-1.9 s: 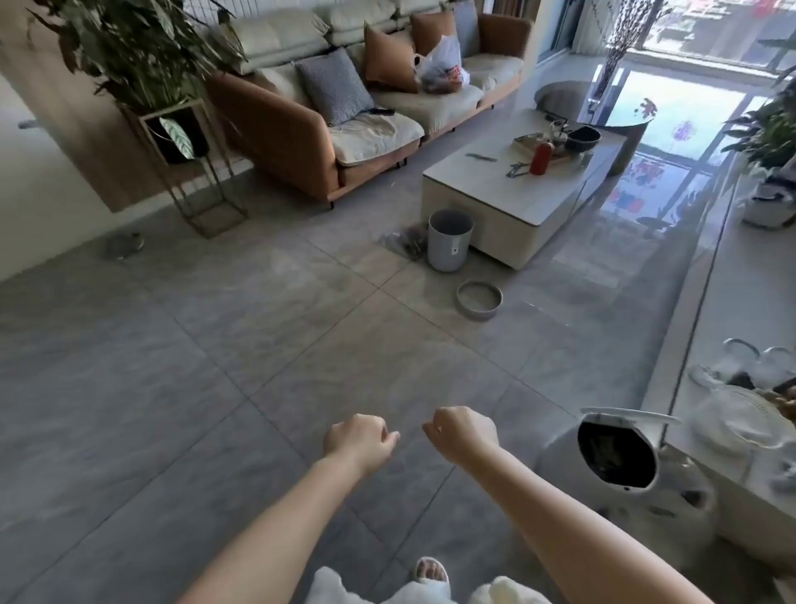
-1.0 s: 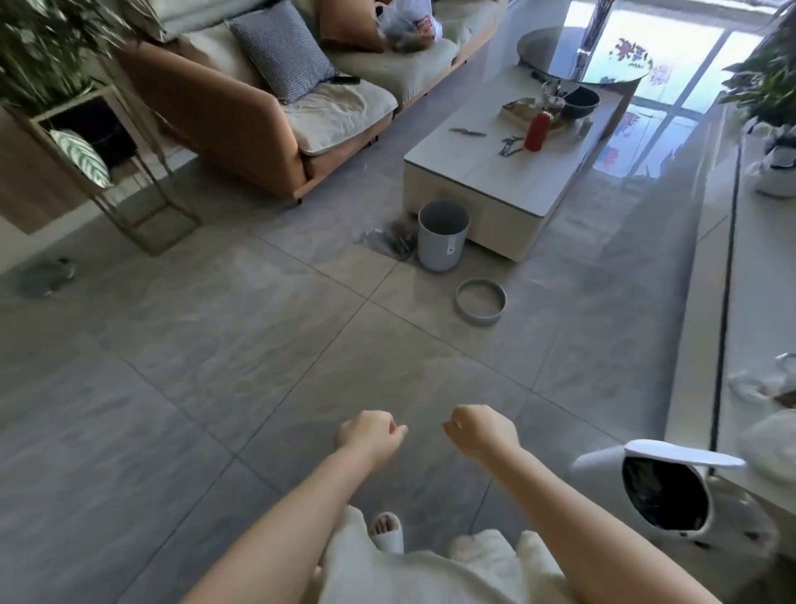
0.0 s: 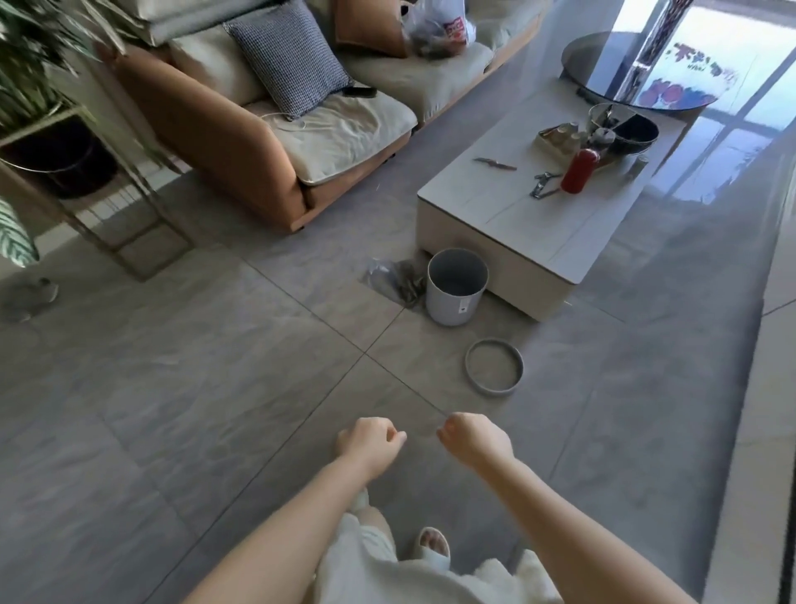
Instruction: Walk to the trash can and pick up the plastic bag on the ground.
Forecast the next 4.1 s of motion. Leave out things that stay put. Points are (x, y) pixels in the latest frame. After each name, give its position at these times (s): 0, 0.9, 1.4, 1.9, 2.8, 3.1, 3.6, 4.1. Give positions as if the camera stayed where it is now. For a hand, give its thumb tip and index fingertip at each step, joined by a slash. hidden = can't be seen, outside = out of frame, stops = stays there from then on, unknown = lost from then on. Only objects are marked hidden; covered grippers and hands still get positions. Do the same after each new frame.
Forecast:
translucent gray plastic bag: (396, 280) (396, 280) (396, 280) (396, 280) (396, 280) (397, 275) (397, 264) (395, 209)
left hand: (403, 430)/(392, 441) (392, 262)/(383, 274) (404, 205)/(396, 218) (381, 193)/(375, 204) (402, 264)/(400, 267) (406, 270)/(404, 267) (393, 240)/(395, 242) (392, 178)/(396, 182)
right hand: (444, 425)/(452, 440) (427, 265)/(432, 280) (428, 206)/(433, 220) (403, 202)/(405, 212) (409, 273)/(418, 273) (415, 277)/(421, 276) (416, 250)/(415, 250) (422, 195)/(419, 190)

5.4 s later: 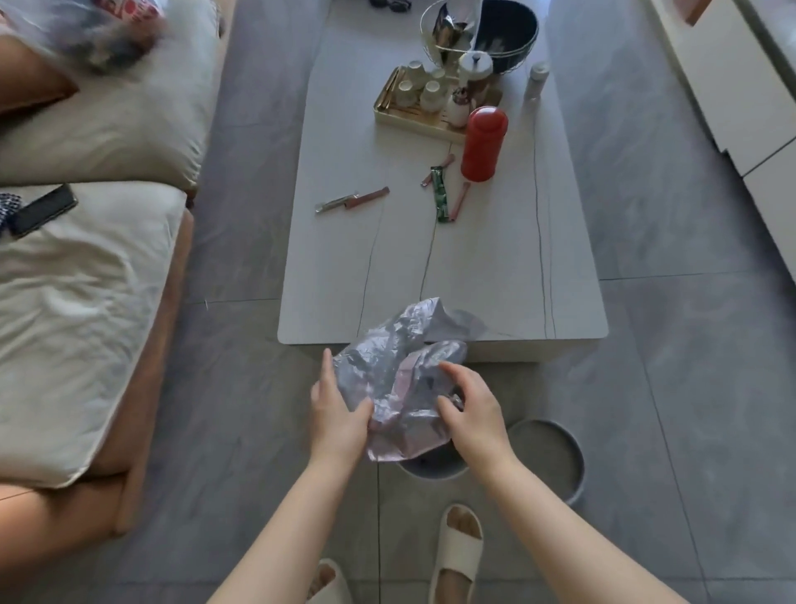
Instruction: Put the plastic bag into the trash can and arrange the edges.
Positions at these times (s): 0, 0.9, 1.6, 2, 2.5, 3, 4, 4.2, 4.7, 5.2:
translucent gray plastic bag: (398, 380) (437, 447) (464, 413) (429, 440) (426, 445) (434, 459) (427, 453) (426, 446) (420, 435) (418, 437)
left hand: (367, 398)/(326, 346) (404, 469)/(419, 419) (408, 460)/(449, 439) (388, 448)/(390, 433) (385, 401)/(375, 389) (415, 434)/(422, 418) (413, 394)/(414, 391) (425, 384)/(420, 388) (415, 366)/(414, 378) (413, 384)/(410, 383)
right hand: (442, 396)/(437, 361) (436, 381)/(452, 347) (480, 418)/(473, 379) (440, 435)/(426, 412) (455, 432)/(444, 393) (447, 428)/(433, 404) (439, 440)/(441, 439) (454, 406)/(450, 406) (430, 404)/(428, 397) (435, 378)/(430, 380)

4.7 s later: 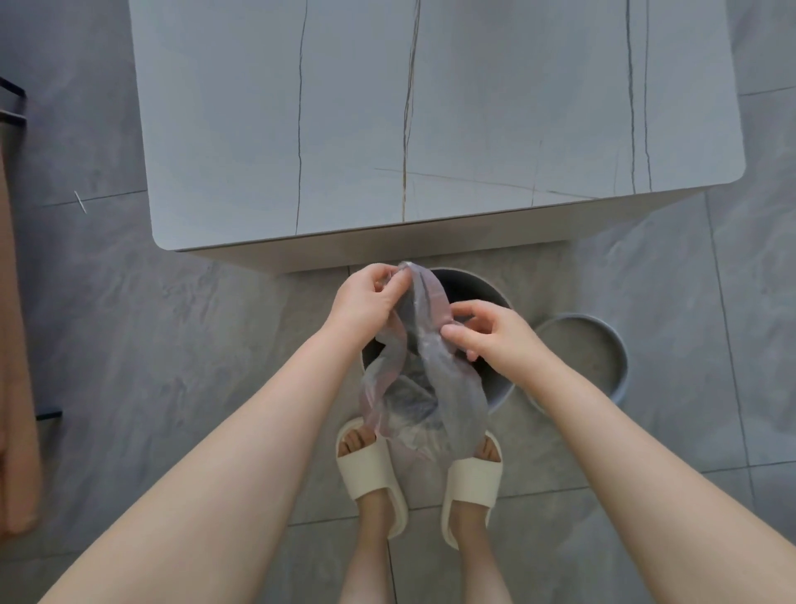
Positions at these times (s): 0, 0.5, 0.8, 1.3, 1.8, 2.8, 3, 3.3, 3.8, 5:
translucent gray plastic bag: (423, 367) (419, 370) (423, 369) (411, 369) (424, 364) (438, 363) (439, 365) stops
left hand: (409, 266)/(408, 286) (408, 297)/(403, 296) (375, 307)/(410, 287) (388, 281)/(407, 270) (373, 281)/(371, 291) (359, 325)/(354, 341) (350, 344)/(352, 353) (351, 341)/(359, 365) (382, 378)/(354, 364) (618, 355)/(609, 313)
right hand: (440, 329)/(436, 316) (447, 284)/(439, 288) (458, 290)/(464, 295) (437, 299)/(426, 301) (476, 284)/(475, 280) (526, 331)/(520, 328) (523, 343)/(525, 335) (517, 354)/(519, 346) (514, 368)/(533, 346) (604, 342)/(614, 323)

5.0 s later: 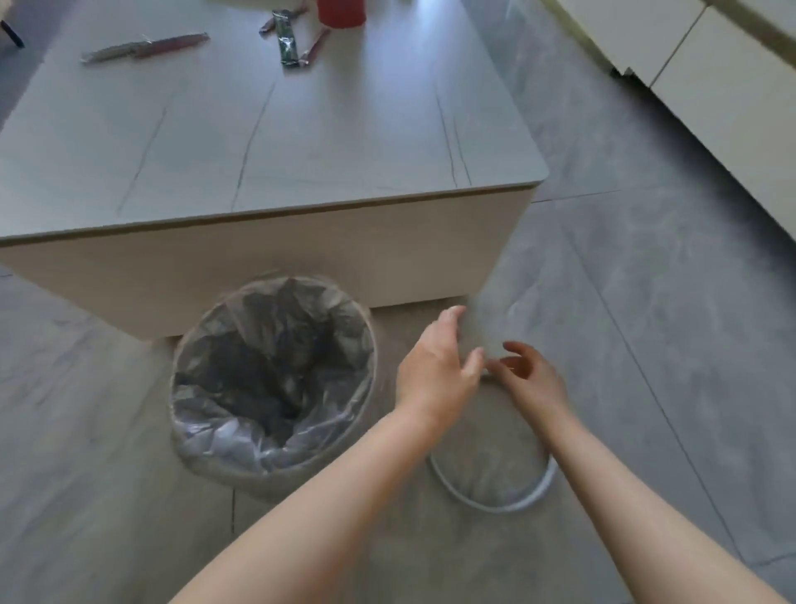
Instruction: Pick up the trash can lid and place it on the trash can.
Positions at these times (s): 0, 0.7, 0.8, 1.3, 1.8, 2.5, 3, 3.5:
gray ring-shaped trash can lid: (493, 443) (490, 446) (490, 439) (538, 357) (355, 309) (263, 376) (266, 372) (272, 372)
left hand: (481, 348)/(464, 306) (433, 427)/(428, 405) (426, 421)/(428, 398) (466, 328)/(453, 307) (249, 262)/(245, 244) (162, 356)/(161, 340) (192, 349)/(172, 317) (195, 348)/(174, 321)
right hand: (486, 361)/(498, 345) (548, 442)/(550, 423) (555, 437)/(552, 415) (622, 353)/(629, 326) (466, 286)/(464, 254) (356, 321)/(362, 293) (350, 314)/(350, 287) (360, 322)/(352, 293)

